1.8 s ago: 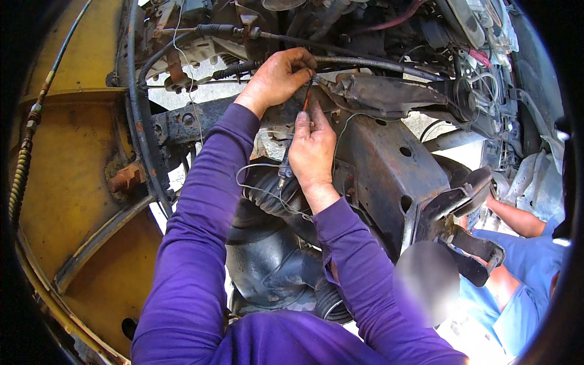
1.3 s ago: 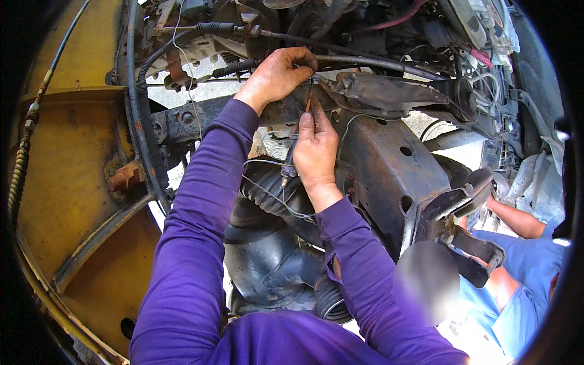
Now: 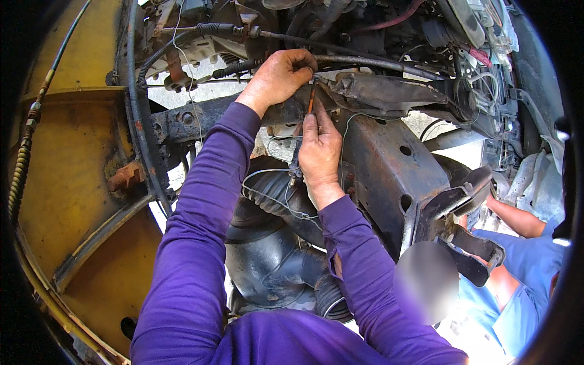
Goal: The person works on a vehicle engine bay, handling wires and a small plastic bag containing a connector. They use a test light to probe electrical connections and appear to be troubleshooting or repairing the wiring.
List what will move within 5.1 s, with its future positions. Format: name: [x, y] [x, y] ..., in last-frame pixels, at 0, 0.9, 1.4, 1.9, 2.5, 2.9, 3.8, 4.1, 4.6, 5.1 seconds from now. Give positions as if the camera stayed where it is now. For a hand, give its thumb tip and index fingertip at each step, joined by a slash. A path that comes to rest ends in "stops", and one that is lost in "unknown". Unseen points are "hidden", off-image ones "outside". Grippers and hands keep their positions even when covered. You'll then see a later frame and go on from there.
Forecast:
test light with orange blade probe and green wire: [300, 137] [305, 124] [307, 118] [310, 116] [313, 111] [313, 110] [305, 111] [308, 111] [311, 133] [314, 139]
left hand: [308, 73]/[312, 69] [310, 77]/[315, 74] [306, 80]/[312, 72] [299, 65]/[310, 69] [301, 73]/[310, 70] [302, 74]/[311, 71] [306, 81]/[311, 73] stops
right hand: [308, 115]/[314, 98] [301, 120]/[312, 101] [302, 117]/[313, 95] [305, 118]/[315, 91] [306, 112]/[313, 92] [308, 118]/[315, 95] [297, 118]/[307, 122] [297, 122]/[309, 124] [311, 119]/[311, 123] [310, 114]/[312, 112]

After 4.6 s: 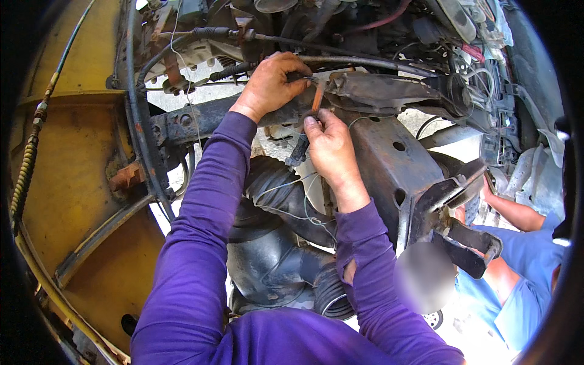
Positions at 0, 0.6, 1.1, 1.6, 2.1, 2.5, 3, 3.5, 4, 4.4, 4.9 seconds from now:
test light with orange blade probe and green wire: [306, 132] [309, 138] [311, 110] [302, 138] [315, 105] [309, 96] [307, 102] [301, 114] [313, 142] stops
right hand: [305, 119]/[306, 123] [304, 114]/[306, 112] [306, 116]/[317, 105] [303, 107]/[305, 97] [310, 106]/[316, 94] [304, 107]/[314, 102] [302, 110]/[312, 109] [298, 120]/[308, 116] [305, 118]/[312, 117] stops

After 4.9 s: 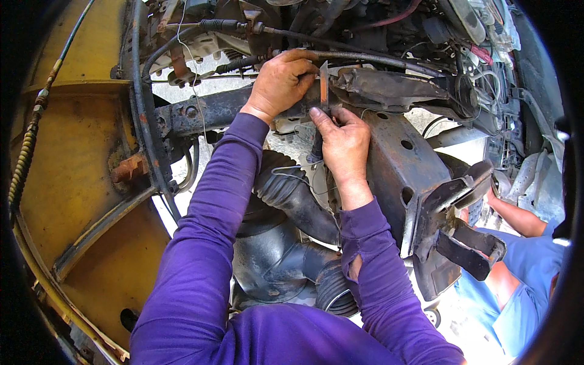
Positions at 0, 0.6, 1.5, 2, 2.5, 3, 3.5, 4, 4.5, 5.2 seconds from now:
test light with orange blade probe and green wire: [318, 135] [317, 135] [315, 134] [314, 132] [311, 132] [309, 133] [308, 135] [306, 133] stops
right hand: [313, 112]/[319, 115] [321, 108]/[315, 112] [319, 103]/[312, 109] [319, 101]/[313, 109] [317, 104]/[310, 110] [317, 104]/[309, 110] [314, 107]/[309, 114] stops

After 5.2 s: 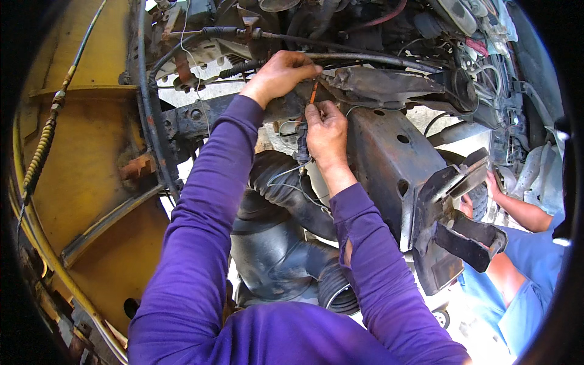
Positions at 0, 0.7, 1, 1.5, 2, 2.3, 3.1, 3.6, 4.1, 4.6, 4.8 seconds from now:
right hand: [308, 106]/[307, 111] [308, 106]/[308, 110] [308, 105]/[306, 111] [306, 106]/[308, 108] [326, 110]/[328, 106] [323, 107]/[322, 108] [323, 104]/[324, 103] [322, 103]/[324, 103] [314, 105]/[317, 105] stops

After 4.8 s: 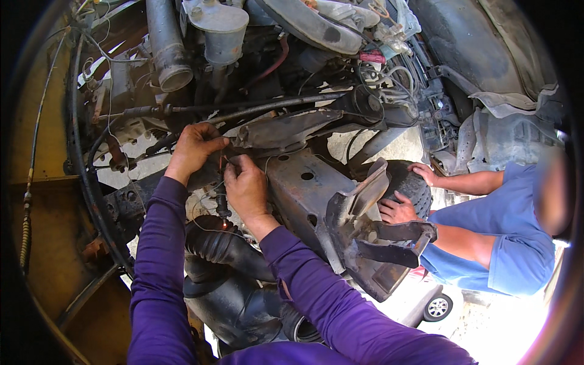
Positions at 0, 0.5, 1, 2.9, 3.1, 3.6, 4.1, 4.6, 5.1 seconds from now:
test light with orange blade probe and green wire: [222, 193] [220, 194] [221, 192] [222, 195] [220, 196] [223, 191] [230, 167] [229, 166] [226, 160]
left hand: [224, 143]/[217, 142] [224, 143]/[217, 142] [225, 142]/[218, 142] [227, 152]/[220, 146] [226, 151]/[219, 145] [216, 148]/[218, 141] [217, 143]/[219, 135] [216, 143]/[217, 135] [208, 142]/[212, 130]
right hand: [229, 165]/[231, 162] [229, 167]/[232, 162] [232, 162]/[232, 160] [234, 172]/[237, 170] [222, 176]/[228, 171] [221, 173]/[223, 167] [228, 164]/[229, 169] stops

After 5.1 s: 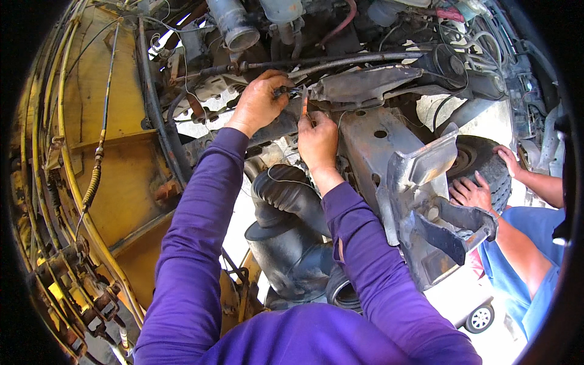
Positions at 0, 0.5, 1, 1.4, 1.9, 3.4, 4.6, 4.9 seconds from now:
test light with orange blade probe and green wire: [304, 113] [304, 115] [303, 114] [302, 114] [300, 113] [297, 114] [293, 145] [290, 147]
left hand: [286, 95]/[289, 84] [288, 96]/[293, 88] [294, 93]/[294, 90] [294, 95]/[295, 93] [294, 96]/[296, 93] [300, 92]/[297, 95] stops
right hand: [303, 117]/[304, 118] [304, 118]/[304, 119] [304, 119]/[303, 120] [302, 120]/[300, 124] [299, 118]/[301, 126] [293, 118]/[296, 121] [291, 120]/[296, 122] [290, 121]/[292, 126]

